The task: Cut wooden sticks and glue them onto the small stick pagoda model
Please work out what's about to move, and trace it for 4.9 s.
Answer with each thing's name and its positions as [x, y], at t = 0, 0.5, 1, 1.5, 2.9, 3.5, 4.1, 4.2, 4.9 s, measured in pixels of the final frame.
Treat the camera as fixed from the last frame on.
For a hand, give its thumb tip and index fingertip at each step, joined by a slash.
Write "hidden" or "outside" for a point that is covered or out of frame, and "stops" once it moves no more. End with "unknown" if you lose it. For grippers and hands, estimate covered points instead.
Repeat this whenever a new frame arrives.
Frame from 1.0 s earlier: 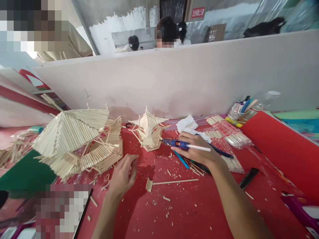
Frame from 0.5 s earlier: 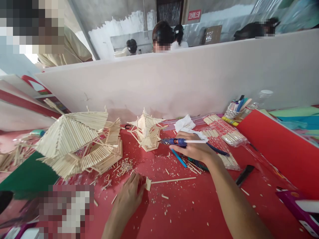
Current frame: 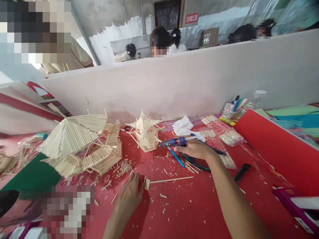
short wooden stick: hidden hidden hidden hidden [149, 153] [151, 145] [154, 143] [155, 142] [158, 140]
left hand: [140, 182]/[141, 184] [140, 181]/[142, 184] [140, 180]/[142, 184] [140, 180]/[142, 183] [144, 158]/[147, 154] [153, 148]/[152, 152] [154, 146]/[153, 150] stops
right hand: [172, 147]/[179, 151] [176, 154]/[174, 151] [176, 153]/[177, 152] [173, 142]/[175, 146] [179, 155]/[177, 151] [180, 153]/[176, 144] [178, 150]/[177, 143] [177, 151]/[177, 143] [165, 145]/[155, 143]

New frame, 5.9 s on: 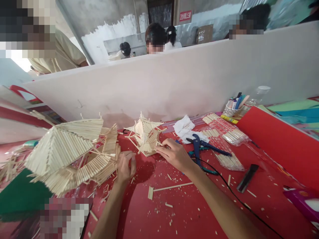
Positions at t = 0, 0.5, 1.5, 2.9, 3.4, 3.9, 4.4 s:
right hand: [161, 150]/[155, 150] [160, 150]/[155, 151] [159, 151]/[155, 149] [159, 151]/[159, 152] [158, 151]/[168, 155] stops

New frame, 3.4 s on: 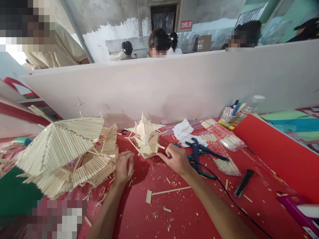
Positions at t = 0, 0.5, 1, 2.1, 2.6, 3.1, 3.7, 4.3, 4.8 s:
dark blue cutting pliers: [199, 148] [199, 148] [199, 148] [199, 148] [199, 148] [199, 148] [199, 148] [197, 144] [193, 145]
short wooden stick: hidden hidden hidden [160, 148] [167, 146] [150, 169] [144, 179] [141, 173] [139, 170]
left hand: [130, 158]/[134, 154] [131, 158]/[134, 154] [131, 158]/[134, 154] [130, 158]/[134, 154] [131, 161]/[135, 159] [153, 176]/[156, 173] [146, 182]/[148, 182] [144, 176]/[143, 177] [141, 173]/[141, 173]
right hand: [159, 153]/[169, 158] [159, 153]/[169, 159] [158, 153]/[168, 159] [161, 154]/[156, 153] [170, 146]/[169, 147] [153, 174]/[152, 177] [145, 179]/[146, 182] [194, 147]/[197, 141] [193, 155]/[200, 146]

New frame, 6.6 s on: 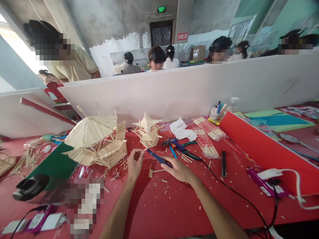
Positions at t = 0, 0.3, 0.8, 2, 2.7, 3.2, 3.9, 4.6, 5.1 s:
dark blue cutting pliers: [159, 159] [157, 160] [156, 161] [156, 165] [155, 170] [156, 171] [157, 171] [156, 171] [154, 170]
short wooden stick: [145, 151] [143, 151] [142, 151] [139, 152] [139, 158] [145, 167] [146, 168] [145, 168] hidden
left hand: [144, 152]/[143, 152] [143, 152]/[143, 151] [141, 152]/[141, 152] [137, 152]/[143, 152] [141, 155]/[139, 159] [149, 164]/[147, 167] [151, 165]/[148, 168] [150, 164]/[147, 166] [148, 162]/[146, 165]
right hand: [162, 164]/[156, 158] [158, 165]/[154, 159] [157, 165]/[152, 158] [159, 171]/[153, 168] [161, 175]/[154, 172] [162, 176]/[156, 172] [163, 177]/[157, 173] [161, 177]/[159, 177] [157, 176]/[158, 174]

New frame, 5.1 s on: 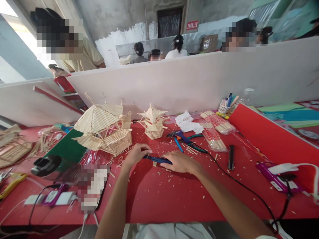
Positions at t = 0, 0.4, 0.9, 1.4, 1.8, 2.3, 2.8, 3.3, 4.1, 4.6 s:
dark blue cutting pliers: [159, 159] [159, 159] [158, 160] [158, 160] [157, 159] [150, 153] [151, 152] [162, 151] [197, 134] [201, 134]
short wooden stick: hidden hidden hidden hidden hidden hidden hidden [142, 143] [151, 148] [151, 147]
left hand: [152, 151]/[151, 154] [152, 151]/[151, 154] [153, 151]/[152, 154] [153, 152]/[152, 154] [152, 150]/[151, 153] [144, 146]/[145, 147] [145, 145]/[146, 147] [144, 141]/[145, 140] [152, 146]/[151, 147] [153, 146]/[151, 146]
right hand: [161, 165]/[162, 163] [162, 164]/[163, 163] [161, 164]/[164, 165] [161, 164]/[165, 165] [160, 163]/[165, 161] [153, 156]/[158, 151] [153, 155]/[159, 151] [166, 155]/[171, 149] [196, 137]/[205, 133] [171, 143]/[170, 139]

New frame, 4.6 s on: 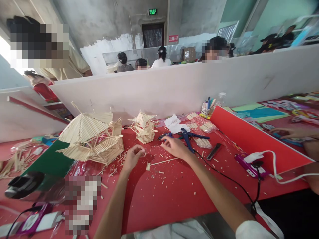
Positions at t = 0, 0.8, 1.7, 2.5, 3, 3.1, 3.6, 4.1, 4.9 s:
short wooden stick: [144, 152] [148, 153] [151, 150] [149, 151] [149, 153] [149, 153] [149, 152] [151, 149] [152, 145]
left hand: [145, 150]/[143, 151] [148, 152]/[148, 154] [145, 151]/[145, 150] [149, 152]/[150, 152] [145, 153]/[148, 154] [145, 153]/[148, 154] [140, 149]/[141, 150] [146, 152]/[149, 150] [149, 146]/[151, 146]
right hand: [162, 146]/[161, 142] [148, 154]/[147, 157] [151, 150]/[151, 150] [149, 154]/[150, 154] [148, 156]/[148, 156] [148, 155]/[148, 156] [149, 154]/[149, 155] [151, 151]/[152, 149] [153, 143]/[155, 144]

